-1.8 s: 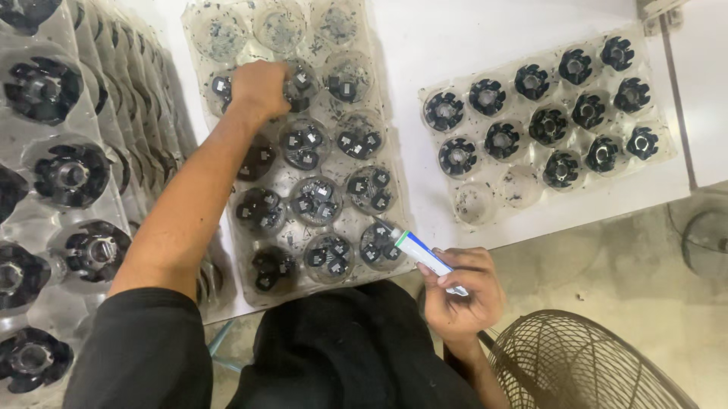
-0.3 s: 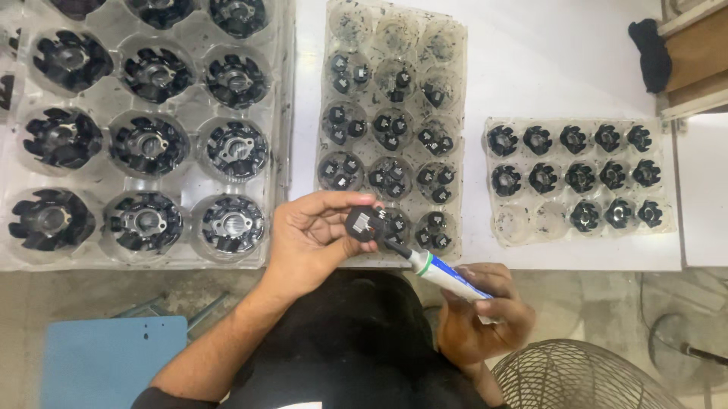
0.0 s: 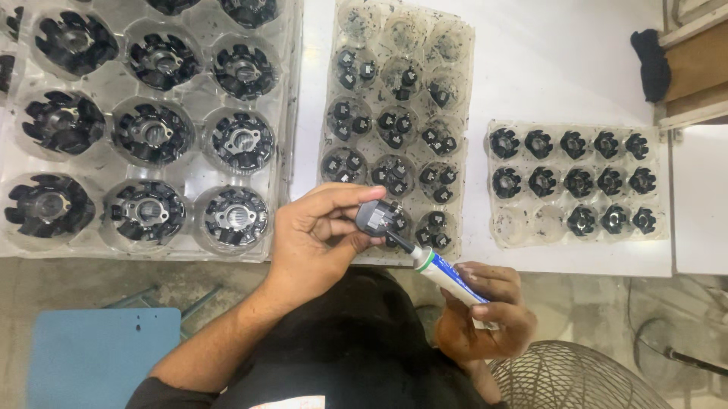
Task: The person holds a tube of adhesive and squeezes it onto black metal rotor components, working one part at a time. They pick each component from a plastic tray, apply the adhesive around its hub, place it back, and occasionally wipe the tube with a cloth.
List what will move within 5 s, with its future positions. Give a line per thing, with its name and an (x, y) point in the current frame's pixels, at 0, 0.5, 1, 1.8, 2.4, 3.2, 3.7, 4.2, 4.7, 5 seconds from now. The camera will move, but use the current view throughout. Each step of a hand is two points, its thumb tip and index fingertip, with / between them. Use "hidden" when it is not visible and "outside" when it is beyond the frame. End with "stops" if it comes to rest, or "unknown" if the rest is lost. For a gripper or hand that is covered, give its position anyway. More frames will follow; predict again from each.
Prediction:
white and blue adhesive tube: (448, 276) (438, 279) (433, 277) (454, 288) (435, 278) (455, 263) (466, 262) (453, 253) (454, 255) (457, 257)
small black coil component: (374, 218) (362, 222) (351, 214) (369, 226) (366, 232) (379, 189) (362, 103) (368, 95) (373, 87) (377, 82)
left hand: (368, 235)/(377, 192) (367, 244)/(378, 196) (367, 241)/(374, 194) (371, 253)/(382, 213) (359, 251)/(378, 222) (355, 219)/(362, 192) (347, 123)/(337, 102) (335, 113)/(332, 98) (354, 121)/(337, 103) (356, 116)/(337, 92)
right hand: (448, 277)/(485, 302) (445, 290)/(468, 306) (443, 282)/(465, 309) (452, 293)/(480, 319) (439, 279)/(465, 304) (451, 268)/(483, 291) (464, 267)/(491, 281) (450, 258)/(473, 270) (451, 263)/(474, 273) (455, 264)/(476, 277)

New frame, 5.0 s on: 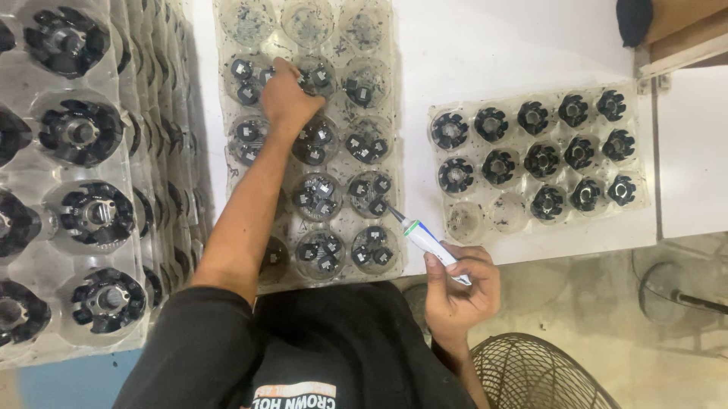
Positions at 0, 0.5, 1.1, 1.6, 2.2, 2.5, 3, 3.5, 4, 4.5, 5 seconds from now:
white and blue adhesive tube: (432, 248) (427, 231) (403, 269) (387, 260) (391, 262) (390, 262) (388, 252) (373, 251) (373, 250) (418, 260) (422, 257)
small black coil component: (311, 89) (250, 236) (198, 299) (162, 311) (154, 309) (136, 314) (166, 309) (129, 339) (117, 340) (279, 111) (312, 98)
left hand: (319, 95)/(292, 71) (327, 196)/(327, 158) (315, 242)/(300, 203) (310, 242)/(301, 197) (313, 240)/(302, 196) (315, 236)/(303, 192) (309, 253)/(313, 205) (289, 256)/(309, 215) (284, 250)/(301, 211) (307, 104)/(290, 84) (323, 105)/(299, 102)
right hand: (431, 256)/(453, 268) (427, 245)/(456, 247) (406, 268)/(445, 288) (393, 257)/(424, 286) (397, 259)/(426, 289) (394, 264)/(420, 291) (385, 249)/(427, 273) (375, 246)/(406, 272) (377, 250)/(403, 274) (414, 260)/(438, 285) (420, 262)/(442, 280)

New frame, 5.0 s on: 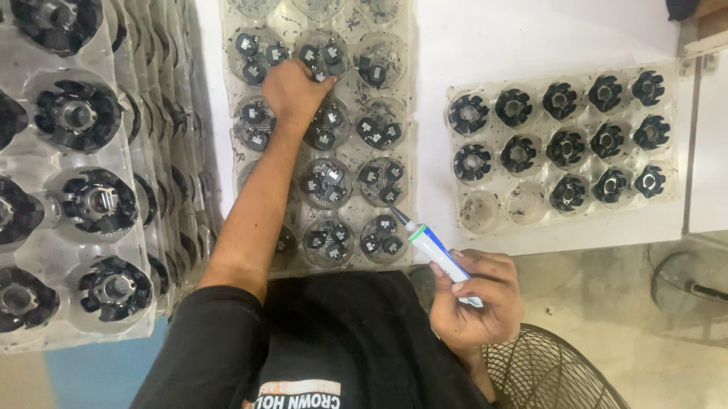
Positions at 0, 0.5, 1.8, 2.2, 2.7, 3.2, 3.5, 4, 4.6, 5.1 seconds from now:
white and blue adhesive tube: (439, 254) (439, 245) (513, 262) (436, 260) (407, 278) (403, 282) (403, 282) (411, 283) (414, 279) (409, 277)
small black coil component: (367, 127) (367, 127) (386, 109) (274, 281) (170, 387) (190, 375) (207, 360) (230, 345) (252, 339) (274, 311)
left hand: (333, 82)/(308, 79) (331, 99)/(323, 87) (392, 106)/(391, 79) (352, 220)/(331, 162) (318, 250)/(313, 213) (324, 256)/(317, 213) (325, 254)/(319, 213) (330, 260)/(323, 215) (330, 268)/(341, 228) (323, 258)/(339, 226)
right hand: (436, 260)/(461, 282) (436, 250)/(460, 272) (510, 271)/(535, 290) (435, 264)/(472, 282) (411, 276)/(438, 304) (415, 282)/(428, 315) (414, 281)/(430, 317) (420, 285)/(437, 315) (416, 273)/(439, 312) (410, 273)/(434, 308)

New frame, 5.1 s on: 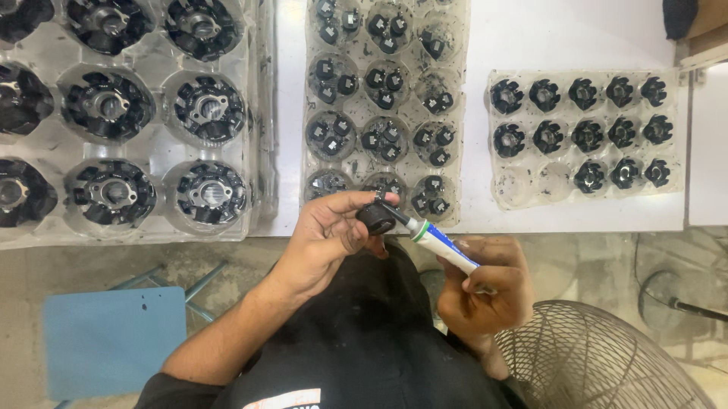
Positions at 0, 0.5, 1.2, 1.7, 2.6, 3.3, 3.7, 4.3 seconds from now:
white and blue adhesive tube: (446, 249) (487, 260) (483, 261) (445, 186) (366, 200) stops
small black coil component: (377, 217) (385, 121) (392, 102) (421, 76) stops
left hand: (365, 226)/(379, 198) (385, 133)/(377, 107) (372, 110)/(382, 94) (415, 207)/(427, 187) (369, 212)/(363, 197) stops
right hand: (446, 247)/(473, 276) (480, 263)/(508, 290) (477, 268)/(500, 289) (454, 198)/(465, 199) (560, 168)/(555, 169) (532, 165)/(555, 167) (531, 165)/(564, 161) (541, 156)/(564, 175)

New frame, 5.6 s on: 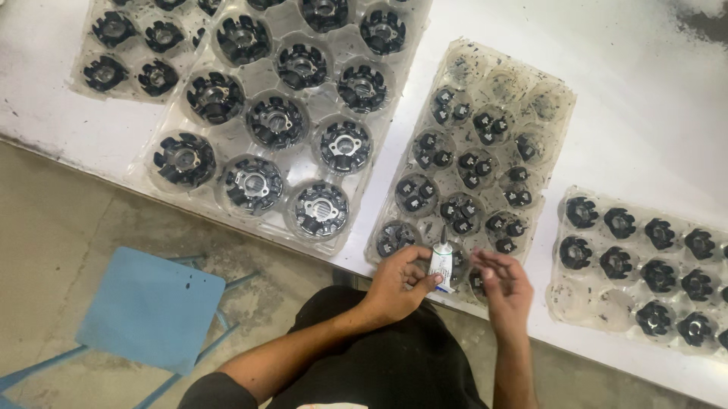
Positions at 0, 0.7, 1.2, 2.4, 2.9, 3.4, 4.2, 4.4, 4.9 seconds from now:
white and blue adhesive tube: (441, 267) (449, 268) (494, 276) (442, 267) (443, 243) (407, 233) (365, 206) (345, 216) (321, 228)
large black multi-pole rotor: hidden hidden hidden outside outside outside outside outside (123, 15)
left hand: (440, 281)/(436, 263) (436, 284)/(441, 264) (449, 290)/(455, 260) (321, 225)/(323, 214) (232, 149)/(219, 137) (256, 156)/(262, 137) (213, 199)/(223, 178) (178, 99)/(189, 80) (160, 60)/(168, 45)
right hand: (485, 270)/(487, 256) (446, 282)/(457, 269) (494, 285)/(505, 271) (441, 277)/(460, 276) (445, 252)/(464, 252) (411, 242)/(426, 239) (365, 217)/(381, 221) (343, 224)/(361, 229) (317, 237)/(335, 238)

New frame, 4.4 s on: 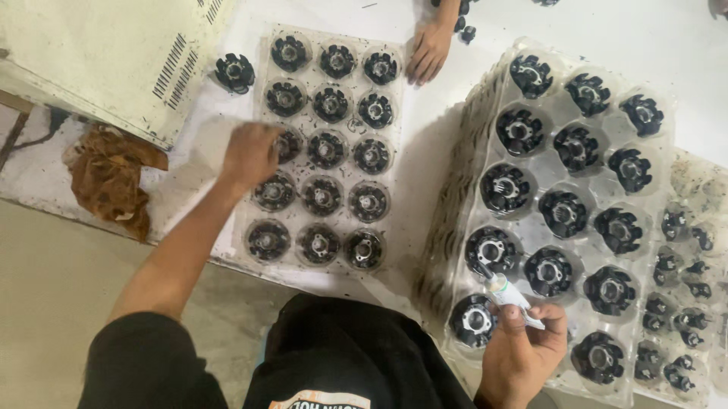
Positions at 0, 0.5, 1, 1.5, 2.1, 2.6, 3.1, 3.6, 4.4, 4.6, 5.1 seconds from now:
white and blue adhesive tube: (512, 299) (480, 306) (457, 295) (477, 345) outside outside outside (700, 396) outside outside outside
large black multi-pole rotor: (234, 73) (245, 83) (237, 115) (249, 163) outside outside (675, 339) outside outside outside outside
left hand: (272, 149)/(282, 130) (241, 105)/(249, 89) (248, 140)/(238, 124) (229, 150)/(228, 145) (509, 306)/(514, 292) (590, 365)/(576, 328) (548, 313)/(543, 293) (558, 317)/(555, 293) outside outside outside
right hand: (515, 310)/(532, 313) (480, 318)/(500, 319) (458, 308)/(478, 308) (478, 361)/(502, 367) outside outside outside outside outside outside outside

